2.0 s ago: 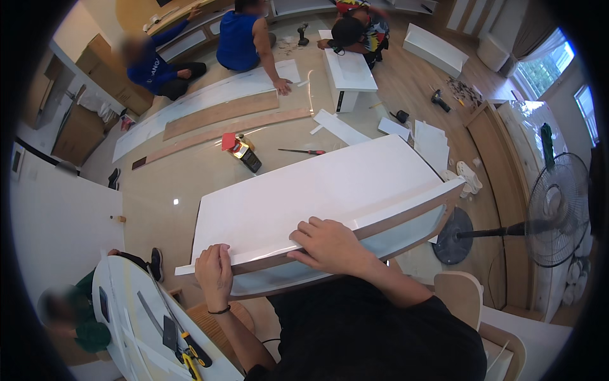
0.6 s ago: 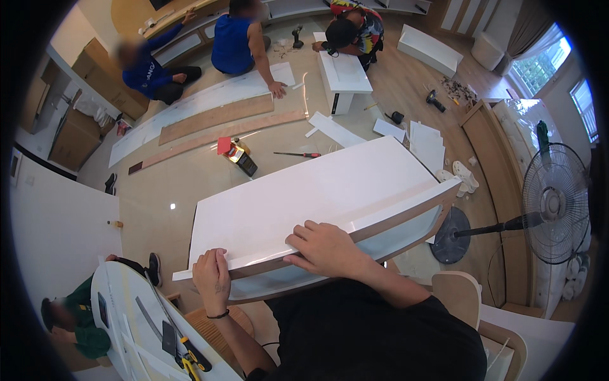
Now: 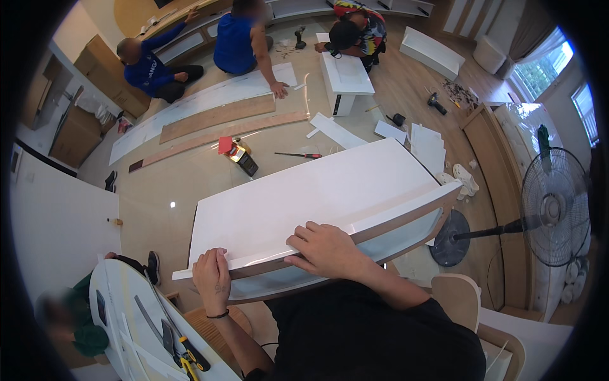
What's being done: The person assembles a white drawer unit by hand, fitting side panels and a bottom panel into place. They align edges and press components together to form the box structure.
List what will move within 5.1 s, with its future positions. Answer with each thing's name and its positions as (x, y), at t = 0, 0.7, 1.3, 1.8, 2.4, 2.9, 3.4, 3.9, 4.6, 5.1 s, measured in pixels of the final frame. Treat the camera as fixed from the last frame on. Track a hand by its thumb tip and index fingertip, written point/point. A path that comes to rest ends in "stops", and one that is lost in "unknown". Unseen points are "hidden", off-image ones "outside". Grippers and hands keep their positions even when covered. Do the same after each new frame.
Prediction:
white drawer with wood-trimmed front: (317, 212) (301, 222) (298, 218) (296, 220) (285, 225) (298, 219) (287, 227) (303, 219) (308, 218) (298, 221)
left hand: (219, 253)/(223, 255) (182, 265)/(159, 266) (177, 270)/(183, 270) (175, 272)/(184, 269) (182, 267)/(185, 268) (180, 269)/(183, 268) (174, 272)/(186, 272) (171, 273)/(183, 274) (169, 274)/(181, 275) (172, 272)/(179, 270)
right hand: (288, 260)/(298, 245) (290, 254)/(296, 238) (293, 237)/(295, 226) stops

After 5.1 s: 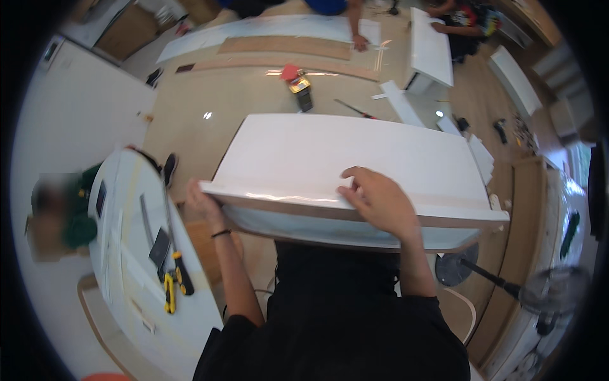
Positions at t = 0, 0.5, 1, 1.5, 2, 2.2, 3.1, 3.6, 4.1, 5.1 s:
white drawer with wood-trimmed front: (350, 174) (337, 176) (332, 175) (353, 178) (367, 184) (391, 191) (384, 191) (353, 182) (370, 177) (379, 89)
left hand: (191, 180)/(199, 180) (189, 181)/(199, 178) (185, 188)/(198, 177) (184, 187)/(194, 177) (179, 181)/(185, 181) (180, 179)/(186, 181) (190, 176)/(197, 167) (192, 158)/(202, 156) (195, 170)/(202, 168) (306, 167)/(321, 178)
right hand: (343, 191)/(346, 179) (342, 197)/(345, 191) (283, 201)/(286, 190) (224, 201)/(224, 191) (339, 188)/(341, 175) (510, 214)/(520, 211) (499, 199)/(493, 191) (484, 188)/(488, 186) (472, 191)/(489, 176) outside

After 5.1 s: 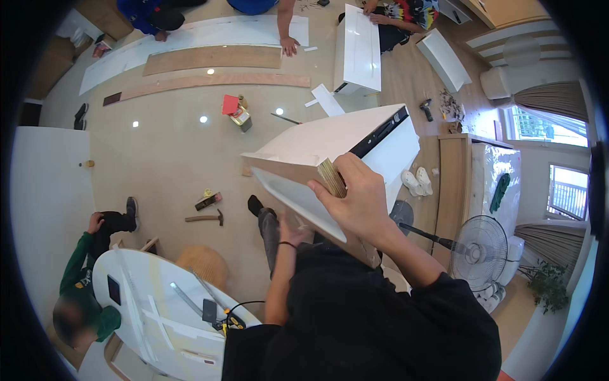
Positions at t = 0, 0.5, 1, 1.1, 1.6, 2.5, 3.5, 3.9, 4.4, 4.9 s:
white drawer with wood-trimmed front: (333, 167) (315, 151) (199, 121) (183, 114) (162, 94) (167, 109) (167, 121) (140, 131) stops
left hand: (276, 204)/(286, 204) (298, 192)/(313, 182) (227, 154)/(251, 147) (215, 146)/(239, 141) (192, 139)/(203, 127) (195, 147)/(208, 138) (201, 160)/(209, 155) (158, 153)/(162, 154) (158, 165)/(158, 167) (145, 152)/(147, 155)
right hand: (317, 183)/(336, 173) (283, 168)/(304, 156) (127, 130)/(137, 110) (110, 124)/(121, 104) (115, 110)/(117, 98) (119, 127)/(121, 116) (120, 158)/(123, 146) (149, 140)/(148, 145) (155, 145)/(155, 146) (157, 144)/(160, 142)

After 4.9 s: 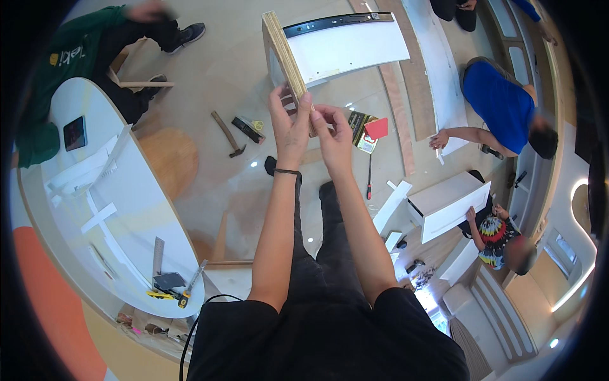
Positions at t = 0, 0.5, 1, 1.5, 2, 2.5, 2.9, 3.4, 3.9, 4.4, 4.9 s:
left hand: (301, 96)/(290, 89) (281, 93)/(284, 96) (288, 87)/(288, 95) (279, 103)/(259, 94) (264, 64)/(252, 55) (259, 14)/(270, 13) (260, 16)/(274, 15) (263, 17)/(273, 16) (259, 18)/(274, 16) (259, 17)/(273, 15) (316, 141)/(312, 125)
right hand: (319, 109)/(321, 108) (311, 101)/(315, 108) (326, 101)/(326, 100) (301, 98)/(316, 86) (329, 113)/(324, 105) (312, 83)/(308, 81) (282, 28)/(285, 23) (309, 36)/(315, 33) (287, 25)/(295, 26) (282, 26)/(286, 22) (336, 104)/(339, 106)

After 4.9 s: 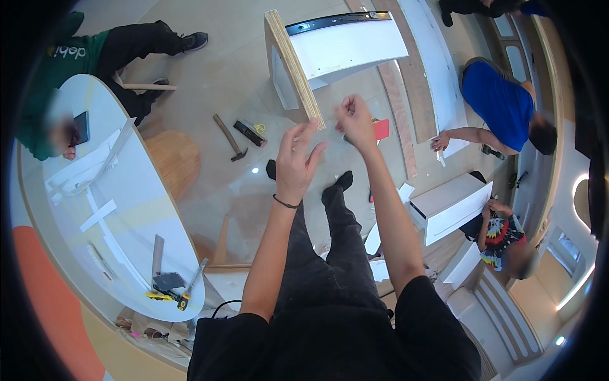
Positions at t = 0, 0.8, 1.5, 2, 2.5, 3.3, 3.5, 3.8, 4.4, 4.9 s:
white drawer with wood-trimmed front: (328, 57) (329, 53) (329, 55) (329, 55) (332, 56) (313, 61) (306, 56) (293, 69) (293, 86) (293, 86)
left hand: (319, 137)/(314, 120) (295, 99)/(289, 90) (298, 90)/(301, 97) (288, 107)/(298, 94) (311, 131)/(297, 120) (279, 93)/(275, 106) (276, 86)/(272, 102) (244, 51)/(246, 63) (222, 50)/(216, 65) outside
right hand: (338, 103)/(341, 105) (314, 111)/(311, 96) (317, 97)/(316, 98) (311, 93)/(313, 93) (319, 127)/(318, 114) (409, 245)/(408, 238) (415, 221)/(413, 214) (425, 153)/(421, 145) (477, 99)/(474, 97) (479, 74)/(477, 74)

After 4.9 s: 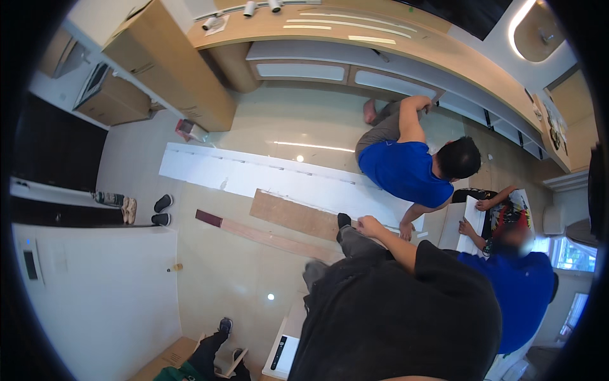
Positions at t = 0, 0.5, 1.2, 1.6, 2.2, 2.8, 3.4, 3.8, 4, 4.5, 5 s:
short white edge-banding strip with yellowish glued side: (307, 27) (307, 27) (304, 29) (294, 30) (224, 87) (226, 235) (220, 285) (239, 305) (259, 315) (300, 331) (279, 377)
left hand: (240, 360)/(235, 367) (252, 268)/(245, 269) (263, 147)/(254, 154) (284, 69)/(277, 74) (229, 94)/(223, 105) (270, 267)/(277, 268) (255, 287)/(256, 292) (256, 306)/(257, 305) (297, 313)/(295, 310) (361, 327)/(363, 327) (317, 370)/(320, 369)
right hand: (359, 231)/(359, 228) (349, 181)/(346, 178) (325, 39)/(325, 35) (316, 40)/(316, 36) (247, 70)/(238, 67) (221, 200)/(212, 203) (205, 253)/(198, 261) (216, 281)/(212, 289) (234, 294)/(231, 302) (270, 319)/(271, 317) (258, 359)/(257, 357)

